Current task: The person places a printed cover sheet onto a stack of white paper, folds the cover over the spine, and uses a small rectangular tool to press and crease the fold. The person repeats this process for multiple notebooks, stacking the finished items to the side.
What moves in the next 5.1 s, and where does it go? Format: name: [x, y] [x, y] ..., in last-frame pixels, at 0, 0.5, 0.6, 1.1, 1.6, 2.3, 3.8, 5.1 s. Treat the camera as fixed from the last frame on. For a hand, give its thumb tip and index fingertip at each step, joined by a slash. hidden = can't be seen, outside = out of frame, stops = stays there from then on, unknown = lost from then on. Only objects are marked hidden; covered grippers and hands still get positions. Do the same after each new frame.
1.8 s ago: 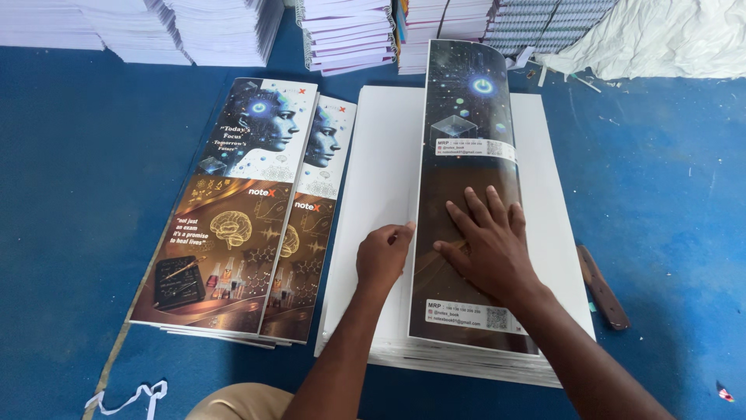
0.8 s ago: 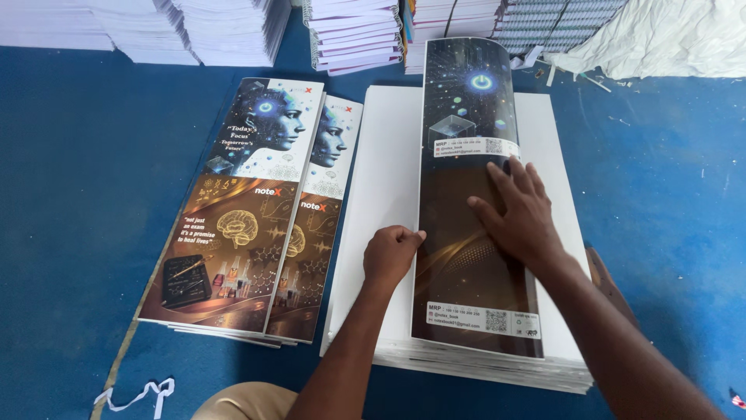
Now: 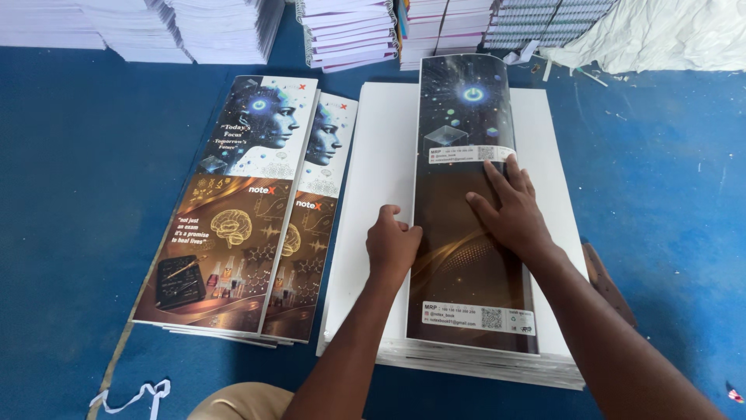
left hand: [416, 229]/[397, 209] [416, 228]/[395, 206] [416, 229]/[395, 206] [413, 228]/[396, 205] [419, 221]/[418, 208] [447, 237]/[439, 193] [455, 257]/[450, 184] [453, 255]/[450, 183]
right hand: [470, 200]/[487, 164] [467, 201]/[485, 166] [466, 200]/[485, 166] [466, 202]/[484, 169] [464, 204]/[482, 171] [464, 207]/[480, 176] [477, 211]/[491, 185] [608, 269]/[613, 267]

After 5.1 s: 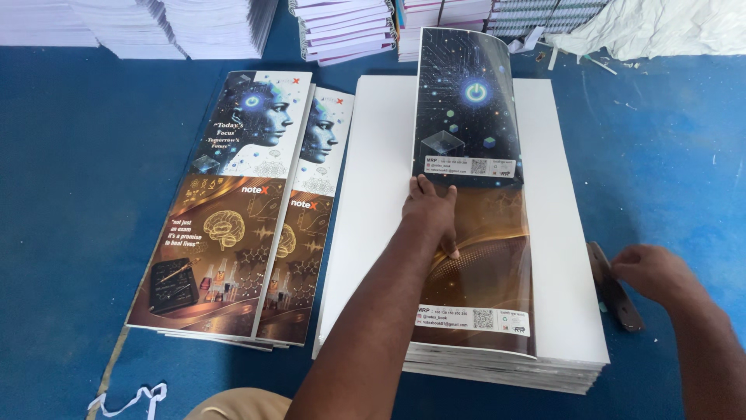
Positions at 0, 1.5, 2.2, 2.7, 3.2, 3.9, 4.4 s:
dark brown rectangular creasing tool: [613, 288] [537, 219] [514, 232] [519, 217] [520, 201] [525, 173] [525, 163]
right hand: [616, 270]/[622, 267] [544, 226]/[537, 201] [517, 240]/[511, 218] [522, 225]/[515, 199] [522, 206]/[517, 185] [527, 179]/[526, 161] [527, 170]/[528, 152]

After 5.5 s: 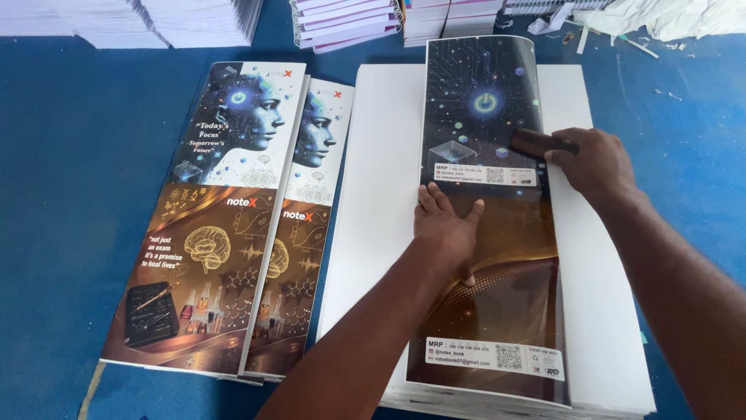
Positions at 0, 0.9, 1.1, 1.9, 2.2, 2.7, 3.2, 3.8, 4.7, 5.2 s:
dark brown rectangular creasing tool: [548, 147] [546, 122] [548, 118] [547, 101] [549, 94] [545, 86] [546, 80] [539, 102] [532, 148] [532, 162]
right hand: [549, 155]/[555, 136] [549, 131]/[558, 113] [549, 126]/[558, 108] [550, 110]/[559, 94] [548, 103]/[560, 89] [544, 95]/[557, 84] [543, 86]/[555, 84] [540, 110]/[548, 96] [534, 152]/[541, 136] [535, 170]/[540, 151]

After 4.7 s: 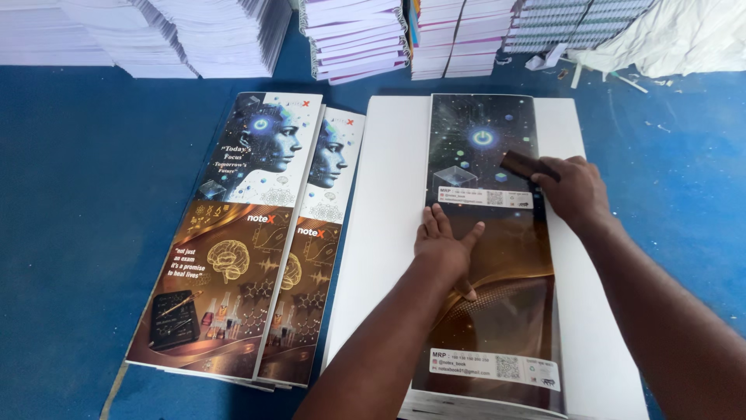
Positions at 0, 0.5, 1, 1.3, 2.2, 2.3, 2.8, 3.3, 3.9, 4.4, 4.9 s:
dark brown rectangular creasing tool: [534, 171] [534, 185] [535, 196] [537, 205] [538, 223] [538, 225] [540, 237] [543, 256] [546, 273] [546, 287] [544, 307]
right hand: [536, 176]/[543, 161] [537, 192]/[542, 175] [539, 202]/[543, 185] [539, 211]/[542, 191] [539, 231]/[542, 212] [541, 234]/[543, 213] [542, 245]/[543, 226] [545, 263]/[544, 241] [548, 280]/[547, 258] [549, 294]/[547, 274] [549, 315]/[545, 293]

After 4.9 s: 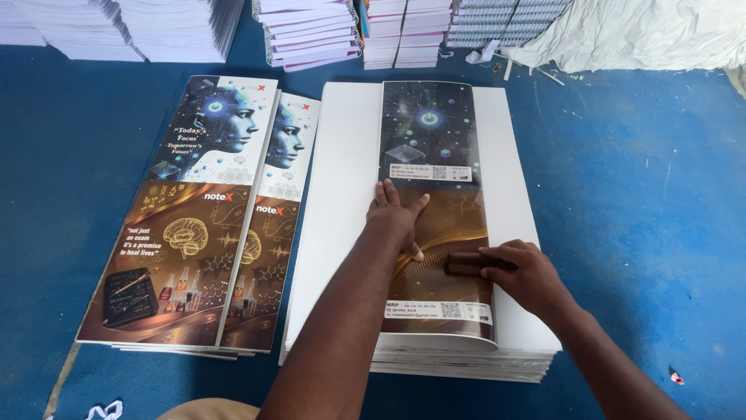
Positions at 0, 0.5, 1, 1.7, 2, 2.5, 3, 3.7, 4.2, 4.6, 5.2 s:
dark brown rectangular creasing tool: [480, 266] [484, 292] [486, 317] [493, 339] [494, 345] [516, 280] [566, 253] [559, 276] [567, 277] stops
right hand: [485, 272]/[482, 255] [488, 297]/[474, 279] [487, 321]/[470, 303] [497, 338]/[479, 327] [497, 343]/[481, 330] [518, 290]/[514, 282] [567, 247]/[568, 241] [557, 270]/[560, 272] [539, 246]/[547, 237] [485, 246]/[496, 229] [485, 241]/[497, 230]

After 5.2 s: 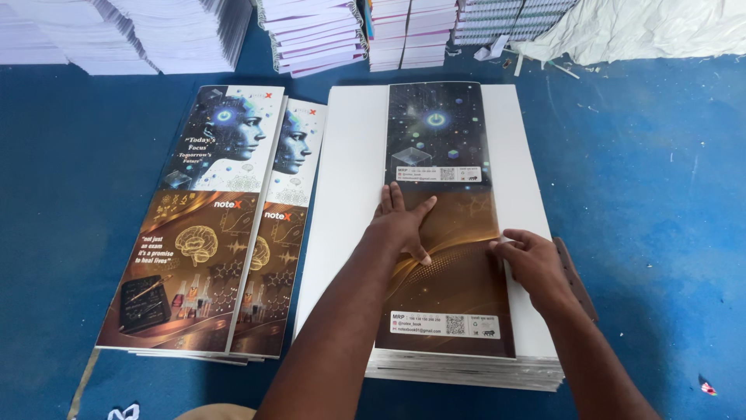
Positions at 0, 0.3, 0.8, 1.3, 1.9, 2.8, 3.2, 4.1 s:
glossy printed notebook cover sheet: [441, 202] [441, 203] [443, 201] [441, 196] [433, 193] [382, 196] [355, 175] [235, 187]
left hand: [427, 267]/[433, 196] [427, 269]/[433, 197] [447, 254]/[448, 208] [501, 207]/[460, 183] [489, 184]/[453, 174] [396, 158]/[384, 147] [334, 141]/[328, 122] [193, 158]/[201, 159]
right hand: [495, 246]/[508, 234] [493, 244]/[493, 239] [495, 235]/[495, 230] [494, 226]/[491, 217] [492, 237]/[472, 198] [461, 251]/[481, 223] [463, 255]/[483, 223] [461, 259]/[480, 225]

